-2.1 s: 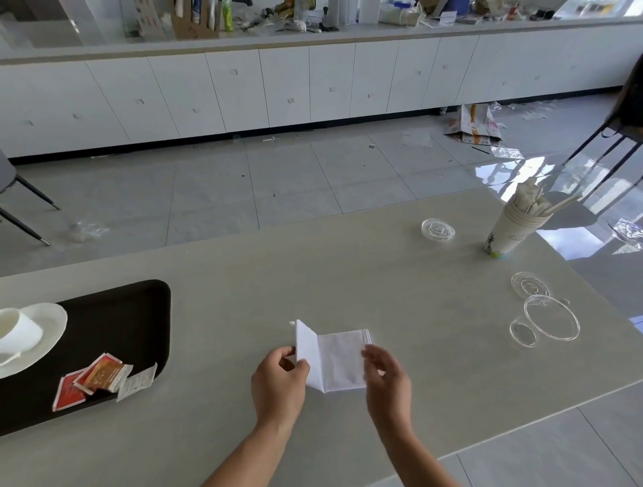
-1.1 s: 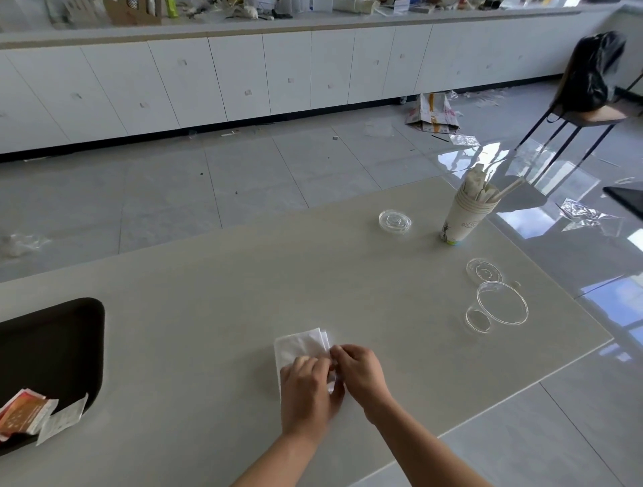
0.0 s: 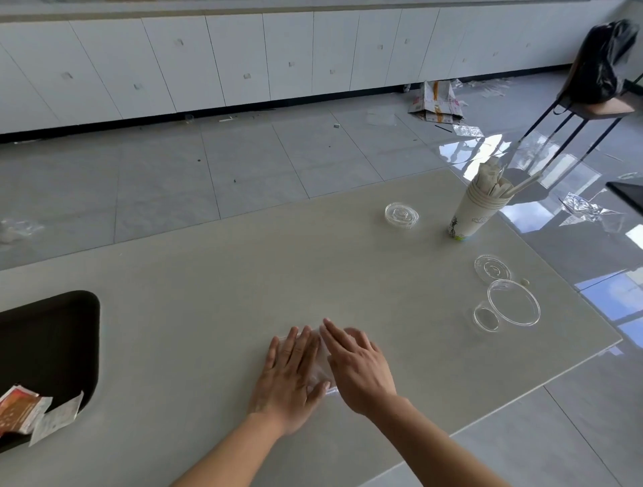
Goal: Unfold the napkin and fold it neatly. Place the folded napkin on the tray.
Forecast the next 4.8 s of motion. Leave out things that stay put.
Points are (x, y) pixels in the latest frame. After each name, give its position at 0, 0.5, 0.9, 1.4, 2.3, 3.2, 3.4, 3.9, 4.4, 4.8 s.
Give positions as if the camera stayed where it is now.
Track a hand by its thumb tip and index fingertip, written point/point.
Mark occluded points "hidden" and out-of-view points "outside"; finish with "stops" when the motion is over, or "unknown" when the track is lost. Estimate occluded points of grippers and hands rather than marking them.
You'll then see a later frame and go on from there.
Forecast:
white cloth napkin: (320, 359) (311, 362) (307, 363) (307, 360) (239, 361) (8, 365) (4, 354) (38, 330) (42, 330) (44, 330)
left hand: (325, 379)/(311, 338) (312, 394)/(294, 353) (300, 388)/(276, 368) (293, 386)/(292, 397) (229, 380)/(220, 364) outside outside (8, 352)/(8, 336) (24, 362)/(23, 351) (23, 359)/(23, 357)
right hand: (332, 356)/(324, 322) (332, 360)/(329, 330) (331, 360)/(328, 329) (329, 363)/(328, 329) (266, 360)/(263, 365) (40, 377)/(48, 360) (32, 363)/(22, 358) (64, 331)/(70, 320) (60, 341)/(67, 316) (60, 344)/(70, 324)

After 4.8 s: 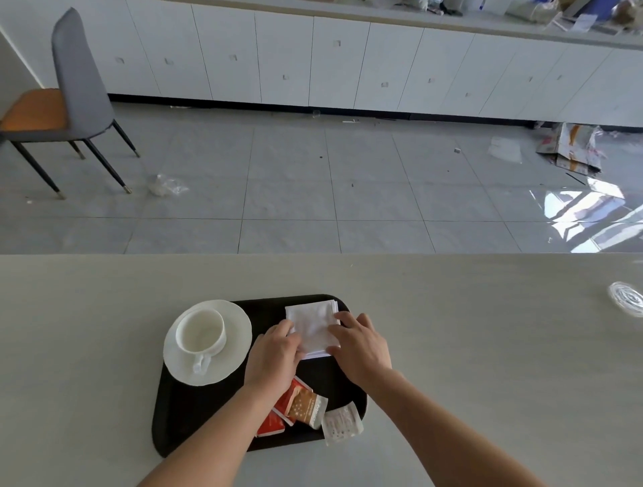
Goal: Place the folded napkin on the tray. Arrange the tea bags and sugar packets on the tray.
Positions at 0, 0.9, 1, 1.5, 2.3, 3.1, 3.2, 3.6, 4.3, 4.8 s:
brown and white sugar packet: (306, 406) (306, 400) (310, 393) (322, 398) (322, 398) hidden hidden hidden hidden hidden
brown and white sugar packet: (342, 424) (342, 424) (342, 424) (346, 427) (336, 383) (326, 388) (323, 388) (328, 387) hidden hidden
red tea bag: (289, 399) (289, 399) (289, 399) (289, 399) (289, 399) (289, 399) (289, 399) (289, 399) (293, 407) (311, 408)
red tea bag with black patterned side: (271, 424) (271, 424) (271, 424) (271, 424) (271, 424) (271, 424) (271, 424) (269, 411) (267, 411) (270, 404)
left hand: (303, 352)/(301, 349) (273, 417)/(272, 395) (272, 416)/(271, 397) (273, 416)/(270, 397) (274, 417)/(270, 396) (278, 416)/(273, 395) (278, 416)/(273, 395) (274, 418)/(264, 390) (281, 424)/(259, 388) (283, 413)/(261, 399)
right hand: (327, 345)/(328, 326) (306, 408)/(313, 396) (320, 397)/(320, 398) (344, 434)/(342, 415) (351, 388)/(344, 381) (326, 389)/(340, 378) (321, 392)/(334, 378) (333, 383)/(329, 365) (295, 398)/(302, 390) (320, 388)/(311, 382)

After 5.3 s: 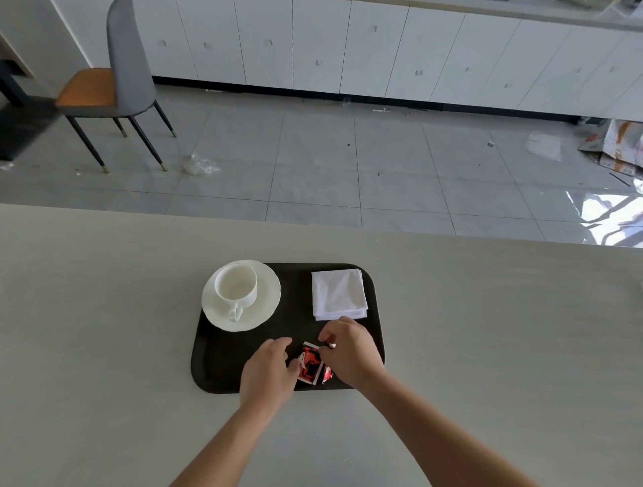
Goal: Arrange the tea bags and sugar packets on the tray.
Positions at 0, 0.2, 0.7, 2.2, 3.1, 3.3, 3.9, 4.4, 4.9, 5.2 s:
brown and white sugar packet: hidden hidden (347, 338) (347, 356) (345, 358) (347, 359) stops
red tea bag: (328, 373) (321, 363) (324, 353) hidden hidden hidden hidden hidden hidden hidden
red tea bag with black patterned side: (310, 363) (310, 364) (312, 359) (320, 358) (322, 363) stops
left hand: (298, 355)/(290, 335) (298, 358)/(296, 339) (311, 357)/(299, 339) (314, 352)/(306, 347) (315, 353)/(309, 347) (314, 354)/(308, 345) (317, 352)/(317, 334) (320, 352)/(317, 334) (320, 354)/(317, 334) (319, 354)/(309, 333)
right hand: (325, 344)/(321, 338) (315, 340)/(318, 331) (328, 359)/(334, 361) (353, 344)/(344, 330) (358, 350)/(357, 349) (360, 350)/(357, 337) (355, 348)/(348, 336) (353, 344)/(349, 333) (350, 341)/(346, 337) (361, 350)/(361, 343)

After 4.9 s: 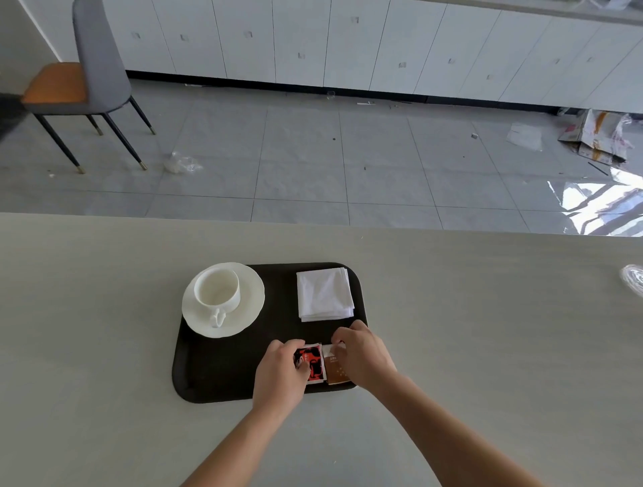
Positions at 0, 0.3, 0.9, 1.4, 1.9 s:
left hand: (307, 356)/(303, 336) (306, 357)/(295, 335) (303, 357)/(297, 333) (301, 354)/(295, 331) (285, 365)/(285, 338)
right hand: (337, 342)/(333, 338) (349, 350)/(348, 343) (344, 352)/(342, 345) (346, 349)/(342, 335) (347, 353)/(341, 343)

